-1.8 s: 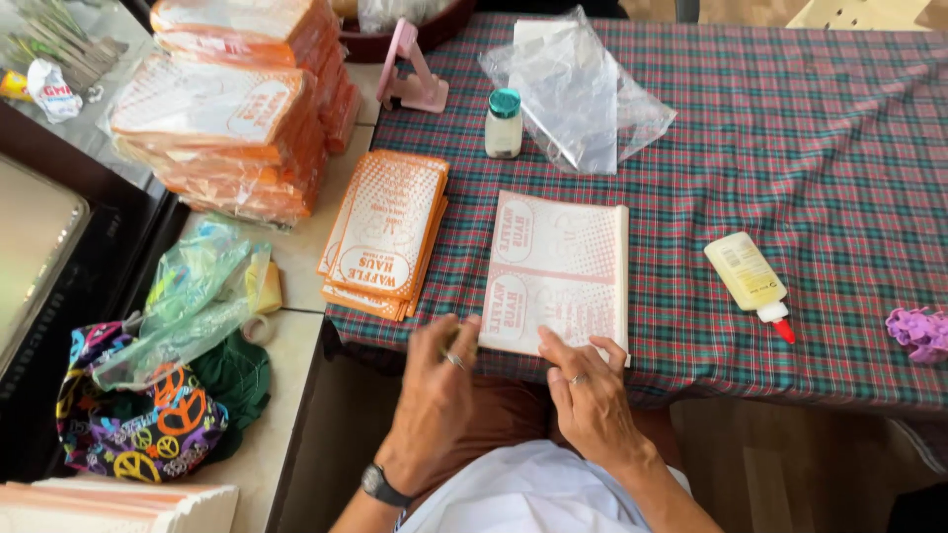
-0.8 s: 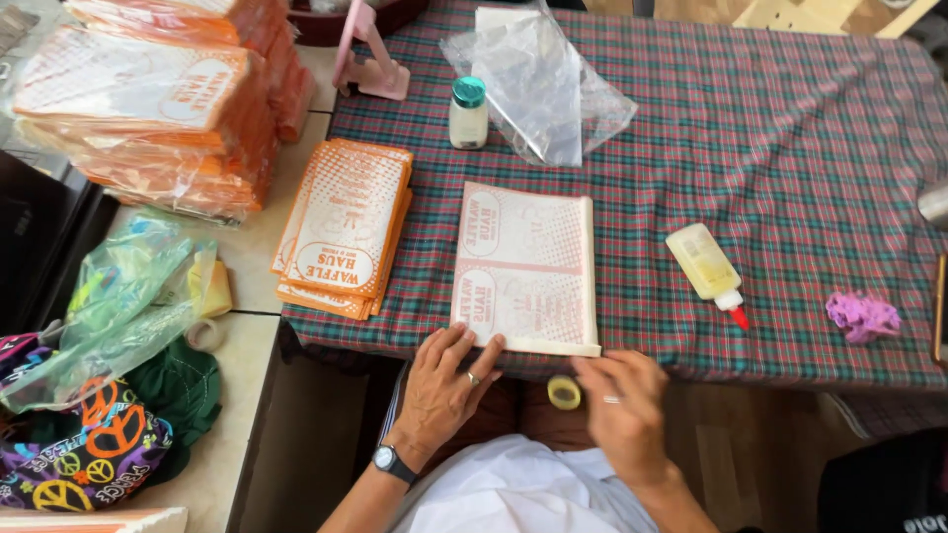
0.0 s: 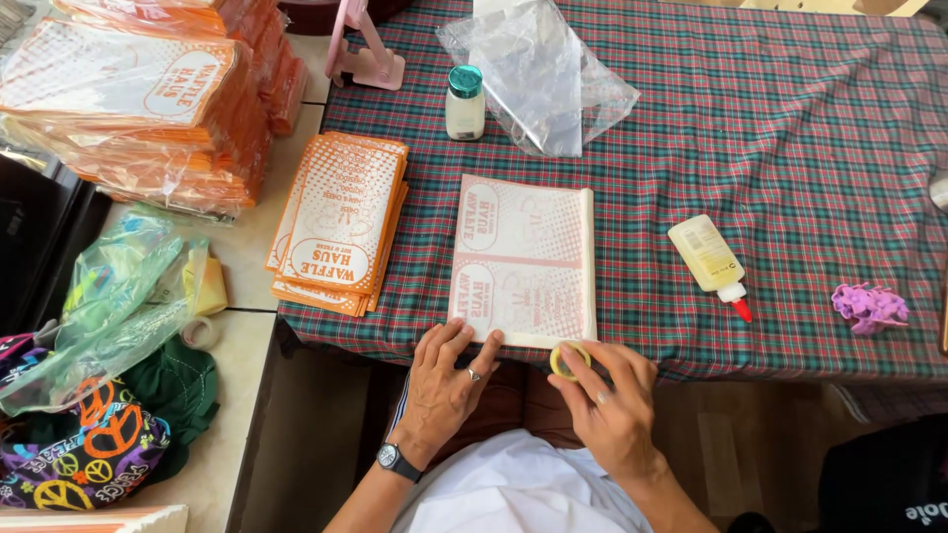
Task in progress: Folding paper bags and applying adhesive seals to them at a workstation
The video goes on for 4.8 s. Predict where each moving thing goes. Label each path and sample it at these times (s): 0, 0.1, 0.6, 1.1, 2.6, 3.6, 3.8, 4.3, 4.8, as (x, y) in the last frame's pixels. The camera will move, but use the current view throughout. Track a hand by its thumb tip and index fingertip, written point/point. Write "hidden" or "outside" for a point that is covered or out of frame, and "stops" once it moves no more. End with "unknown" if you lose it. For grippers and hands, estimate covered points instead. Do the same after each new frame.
Waffle Haus paper bag: (523, 264) (524, 263) (523, 264) (517, 268) (536, 346) (565, 364) (567, 365) (570, 361) (587, 221)
small round yellow lid: (570, 360) (579, 350) (639, 338) (594, 322) (607, 196) stops
left hand: (495, 360)/(500, 337) (493, 358)/(499, 336) (500, 363)/(492, 335) (569, 372)/(579, 349) (598, 316)/(603, 272) (584, 307)/(584, 298) (585, 313)/(586, 299) (589, 312)/(586, 303) (540, 287)/(560, 272)
right hand: (553, 371)/(562, 351) (569, 361)/(577, 340) (624, 347)/(631, 329) (585, 335)/(589, 316) (605, 348)/(599, 327) (654, 379)/(652, 370) (658, 379)/(654, 370) (630, 357)/(645, 330) (637, 289)/(636, 293)

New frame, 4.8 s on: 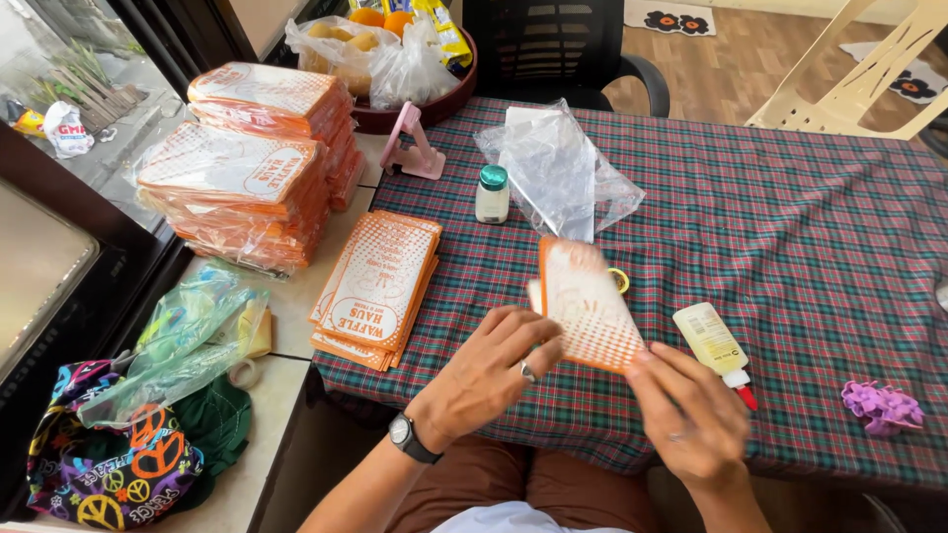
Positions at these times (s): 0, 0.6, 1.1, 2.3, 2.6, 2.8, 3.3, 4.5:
Waffle Haus paper bag: (587, 305) (556, 342) (555, 340) (554, 335) (557, 337) stops
small round yellow lid: (618, 280) (618, 280) (618, 280) (570, 395) (612, 394) (591, 381) (599, 282) (677, 402)
left hand: (545, 359)/(562, 346) (524, 407)/(529, 401) (526, 402)/(524, 399) (525, 386)/(525, 390) (515, 392)/(556, 380) (534, 397)/(525, 416) (531, 399)/(540, 355) (540, 405)/(544, 387)
right hand: (630, 367)/(629, 371) (582, 412)/(574, 397) (595, 407)/(572, 403) (560, 409)/(562, 387) (601, 407)/(606, 389) (580, 392)/(585, 377) (584, 284)/(593, 275) (576, 428)/(582, 392)

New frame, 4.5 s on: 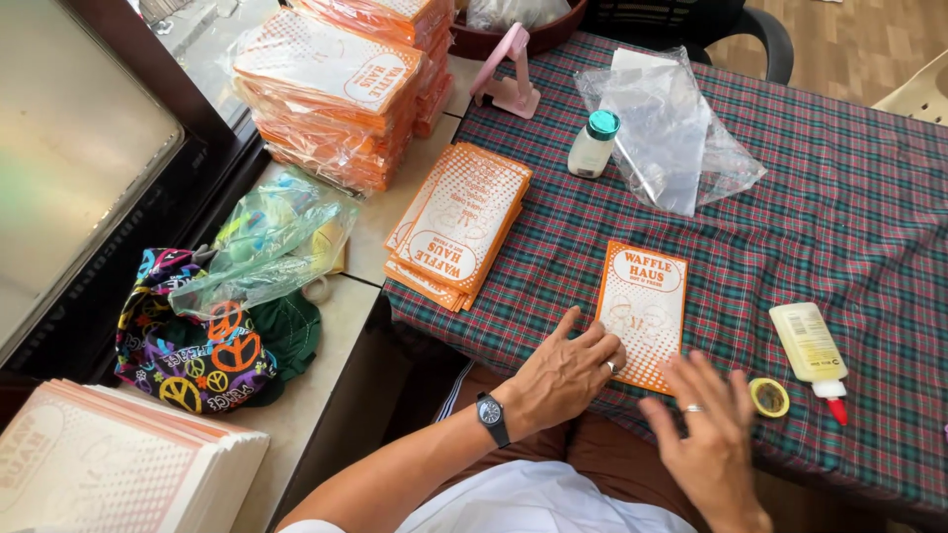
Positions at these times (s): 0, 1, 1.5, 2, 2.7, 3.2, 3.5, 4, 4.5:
Waffle Haus paper bag: (640, 314) (469, 214) hidden hidden hidden hidden hidden hidden hidden
stack of folded orange paper bags: (458, 225) (458, 225) (466, 228) (484, 218) (543, 234) (531, 249) (549, 258) (555, 295) (532, 318)
left hand: (613, 372)/(619, 356) (443, 205)/(410, 173) (459, 208)/(430, 212) (459, 212)/(437, 194) (532, 269)/(520, 219) (535, 280)/(500, 217) (540, 282)/(530, 259) (529, 313)/(515, 255) (513, 301)/(503, 269)
right hand: (645, 403)/(660, 368) (493, 229)/(529, 209) (476, 221)/(500, 219) (470, 231)/(510, 183) (562, 280)/(642, 163) (477, 318)/(497, 198) (570, 322)/(598, 184) (558, 302)/(578, 274) (545, 351)/(572, 262)

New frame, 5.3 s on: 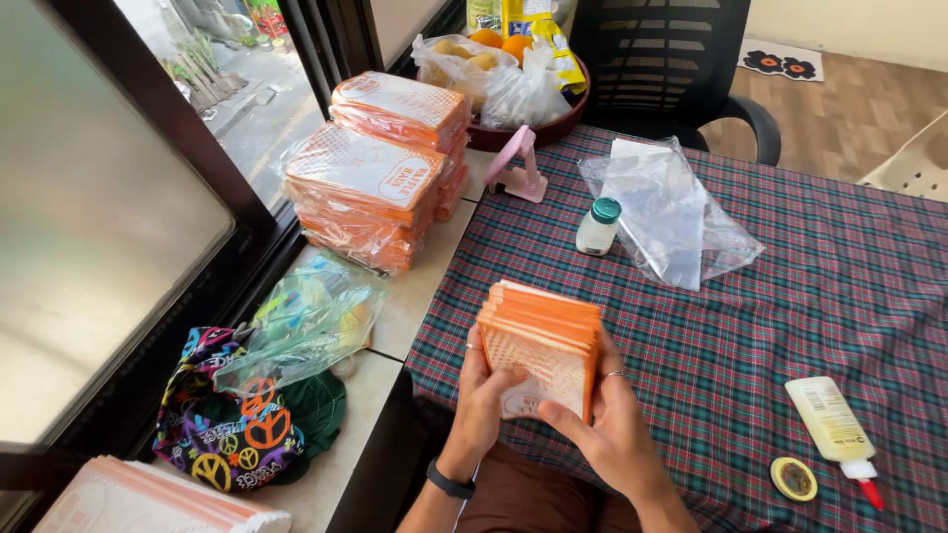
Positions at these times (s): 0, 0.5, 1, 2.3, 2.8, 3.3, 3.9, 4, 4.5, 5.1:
stack of folded orange paper bags: (539, 349) (545, 426) (545, 427) (537, 432) (531, 436) (519, 435) (506, 431) (502, 427) (494, 335) (513, 329)
left hand: (519, 370)/(505, 324) (511, 405)/(535, 377) (510, 407)/(530, 381) (503, 411)/(526, 381) (498, 414)/(523, 385) (486, 415)/(504, 382) (473, 408)/(493, 376) (472, 405)/(489, 378) (469, 350)/(451, 319) (490, 352)/(469, 298)
right hand: (545, 405)/(589, 319) (573, 406)/(571, 357) (571, 404)/(566, 366) (560, 416)/(555, 395) (547, 430)/(546, 397) (526, 431)/(523, 406) (509, 431)/(508, 410) (514, 424)/(510, 398) (499, 387)/(514, 325) (496, 365)/(501, 332)

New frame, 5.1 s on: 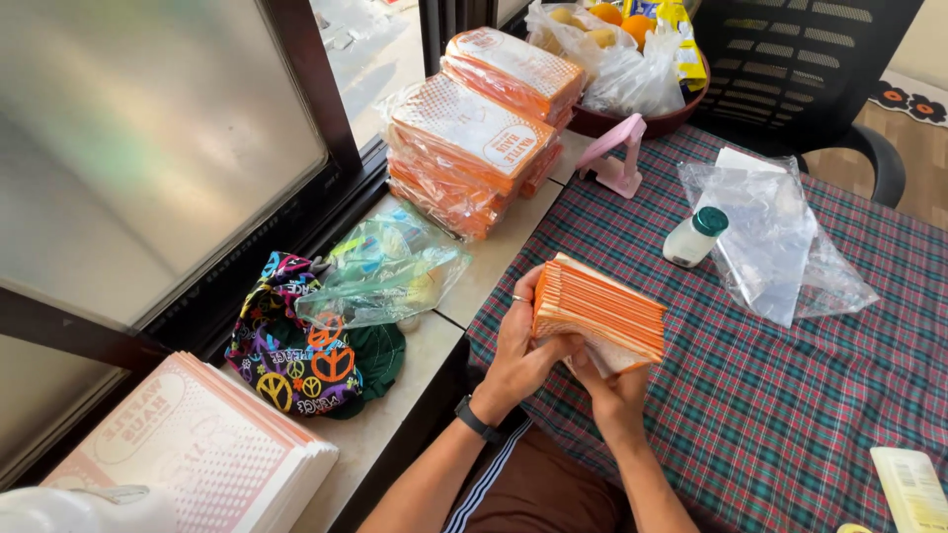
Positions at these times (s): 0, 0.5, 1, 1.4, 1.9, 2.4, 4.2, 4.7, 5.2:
stack of folded orange paper bags: (597, 318) (597, 341) (567, 324) (567, 299) stops
white plastic jar: (92, 512) (92, 512) (92, 512) (92, 512) (92, 512) outside (128, 506) (128, 506) hidden
left hand: (579, 336)/(562, 277) (578, 334)/(576, 279) (558, 256)/(545, 213) (417, 375)/(390, 319) outside outside (594, 359)/(652, 469) (682, 482)/(651, 526) (667, 383)/(623, 389)
right hand: (573, 351)/(583, 318) (629, 336)/(650, 322) (595, 310)/(618, 283) (583, 286)/(615, 280) (257, 496)/(239, 488) (232, 506)/(220, 502) unknown

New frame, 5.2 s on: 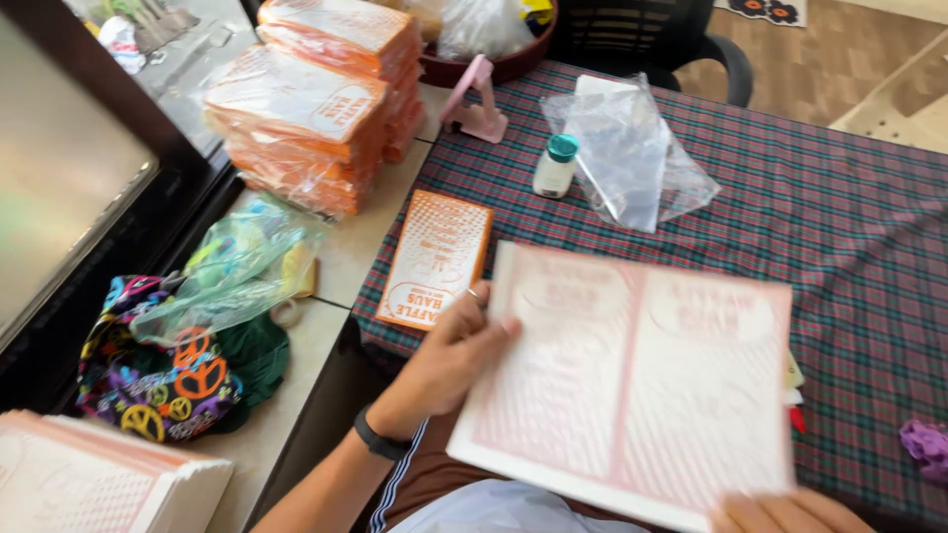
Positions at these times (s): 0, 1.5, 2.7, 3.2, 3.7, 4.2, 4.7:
batch of unfolded printed sheets: (630, 378) (643, 333) (641, 320) (607, 322) (601, 331) stops
left hand: (513, 323)/(475, 339) (575, 314)/(569, 311) (570, 316)/(530, 332) (590, 370)/(594, 353) (579, 401)/(577, 388) stops
right hand: outside/(716, 516) (658, 353)/(681, 339) (660, 368)/(680, 340) (654, 374)/(666, 361) (652, 379)/(662, 368) stops

